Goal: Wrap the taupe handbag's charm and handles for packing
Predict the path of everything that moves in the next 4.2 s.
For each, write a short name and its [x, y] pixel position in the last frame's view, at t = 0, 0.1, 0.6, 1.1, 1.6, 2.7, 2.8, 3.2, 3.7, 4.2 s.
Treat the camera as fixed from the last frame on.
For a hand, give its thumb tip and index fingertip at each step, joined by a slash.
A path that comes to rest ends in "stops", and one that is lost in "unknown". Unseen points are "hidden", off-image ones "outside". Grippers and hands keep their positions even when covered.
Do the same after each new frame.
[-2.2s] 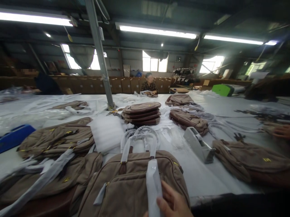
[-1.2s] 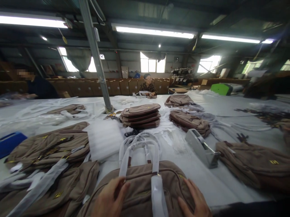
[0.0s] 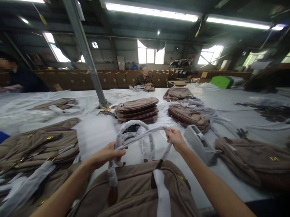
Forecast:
taupe handbag with white-wrapped charm: [136, 192] [135, 193] outside outside [131, 211] [127, 198] [127, 196] [136, 180] [135, 163] [135, 189]
left hand: [126, 151]/[126, 150] [126, 149]/[124, 150] [124, 159]/[123, 163] [126, 138]/[122, 146] [126, 138]/[123, 143] [160, 193]/[159, 198] [160, 190]/[157, 198] [135, 147]/[136, 131] [128, 135]/[130, 133] [136, 127]/[133, 125]
right hand: [164, 128]/[166, 133] [164, 127]/[165, 132] [154, 128]/[145, 112] [174, 208]/[149, 202] [172, 200]/[163, 176] outside/[156, 210] outside/[156, 210] unknown

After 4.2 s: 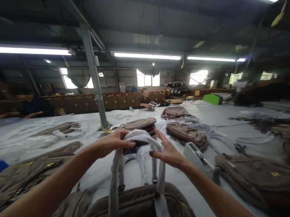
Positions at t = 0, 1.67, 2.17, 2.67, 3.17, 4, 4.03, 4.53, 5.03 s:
taupe handbag with white-wrapped charm: [136, 204] [126, 182] [132, 200] outside outside [132, 205] [132, 204] [131, 195] [138, 172]
small white wrapping strip: hidden hidden hidden hidden [151, 142] [144, 176] [142, 173] [126, 154] [146, 132]
right hand: [151, 153]/[156, 129] [143, 190]/[142, 182] [164, 152]/[162, 158] [147, 150]/[147, 150] [155, 136]/[155, 141] [156, 186]/[152, 185] [155, 184]/[150, 182] [154, 175]/[145, 168] [157, 133]/[157, 134]

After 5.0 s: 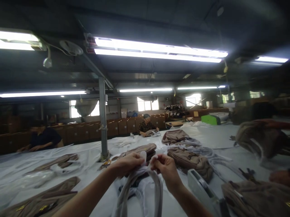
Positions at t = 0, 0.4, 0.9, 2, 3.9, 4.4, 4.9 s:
taupe handbag with white-wrapped charm: [139, 211] [144, 190] [159, 197] outside outside stops
small white wrapping strip: [144, 157] [150, 156] [150, 163] [141, 158] hidden hidden hidden
right hand: [152, 156]/[153, 159] [151, 156]/[150, 159] [148, 156]/[151, 164] [144, 170]/[142, 169] unknown

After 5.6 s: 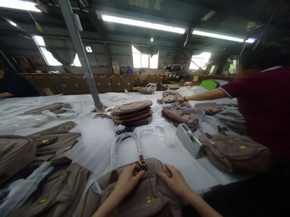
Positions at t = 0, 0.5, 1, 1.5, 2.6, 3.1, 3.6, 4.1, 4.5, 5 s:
taupe handbag with gold ring: [136, 193] [131, 194] [133, 193] [131, 182] stops
leopard-print bag charm: [140, 172] [137, 171] [139, 174] [145, 180] hidden hidden [144, 180] stops
thin clear plastic tie: hidden hidden hidden hidden hidden [156, 134] [161, 151] [151, 167] [149, 169] [147, 170]
left hand: [143, 172]/[141, 173] [149, 183]/[147, 174] [135, 171]/[139, 167] [147, 179]/[146, 173] unknown
right hand: [162, 174]/[163, 165] [157, 170]/[155, 168] [144, 176]/[145, 175] [149, 175]/[146, 175] [159, 145]/[157, 146] [160, 134]/[157, 136] [163, 153]/[161, 156] [156, 167]/[153, 171] [154, 170]/[152, 173] [152, 169]/[150, 173]

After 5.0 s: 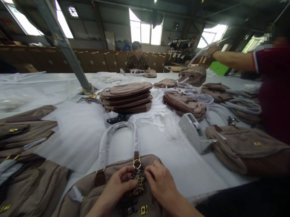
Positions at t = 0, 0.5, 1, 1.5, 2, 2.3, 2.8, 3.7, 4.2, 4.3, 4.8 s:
leopard-print bag charm: [138, 183] [136, 181] [136, 181] [134, 182] [134, 176] [133, 177] [136, 176] [135, 175] [136, 174] [136, 173] [132, 174]
thin clear plastic tie: [143, 171] [143, 171] [141, 170] [140, 169] [140, 169] [139, 169] [139, 168] [139, 168] [140, 166] [139, 166] hidden
left hand: [138, 179]/[136, 170] [137, 172]/[136, 171] [136, 171]/[135, 171] [136, 170]/[137, 169] [138, 177]/[135, 172] [137, 178]/[136, 171] [136, 166]/[137, 170] [137, 170]/[136, 168] [137, 162]/[138, 170] [137, 163]/[137, 169] [130, 165]/[131, 164]
right hand: [148, 171]/[146, 176] [149, 171]/[147, 176] [147, 171]/[145, 176] [147, 169]/[143, 174] [145, 169]/[142, 174] [144, 170]/[141, 175] [144, 169]/[142, 173] [144, 168]/[142, 172] [144, 167]/[140, 166] [145, 168]/[140, 165] [153, 167]/[150, 173]

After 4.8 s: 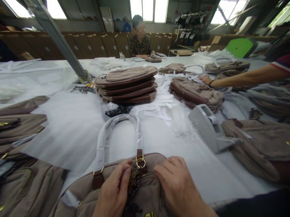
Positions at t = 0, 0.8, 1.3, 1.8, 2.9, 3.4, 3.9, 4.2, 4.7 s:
leopard-print bag charm: [135, 180] [137, 177] [138, 178] [141, 178] [138, 175] [140, 173] [144, 172] [142, 173] [140, 169]
thin clear plastic tie: hidden hidden [140, 167] [145, 164] [140, 160] [141, 160] [145, 158] [145, 158] [142, 156]
left hand: [132, 169]/[133, 166] [132, 166]/[135, 169] [138, 164]/[141, 170] [141, 166]/[140, 163] [133, 162]/[135, 165] [138, 162]/[138, 162] [142, 161]/[141, 159] [142, 162]/[141, 158] [139, 159]/[143, 157]
right hand: [160, 173]/[157, 179] [156, 156]/[151, 147] [142, 168]/[141, 171] [148, 161]/[144, 162] [143, 159]/[139, 160] [142, 157]/[142, 161] [150, 157]/[146, 162] [150, 155]/[149, 161] [147, 154]/[147, 161]

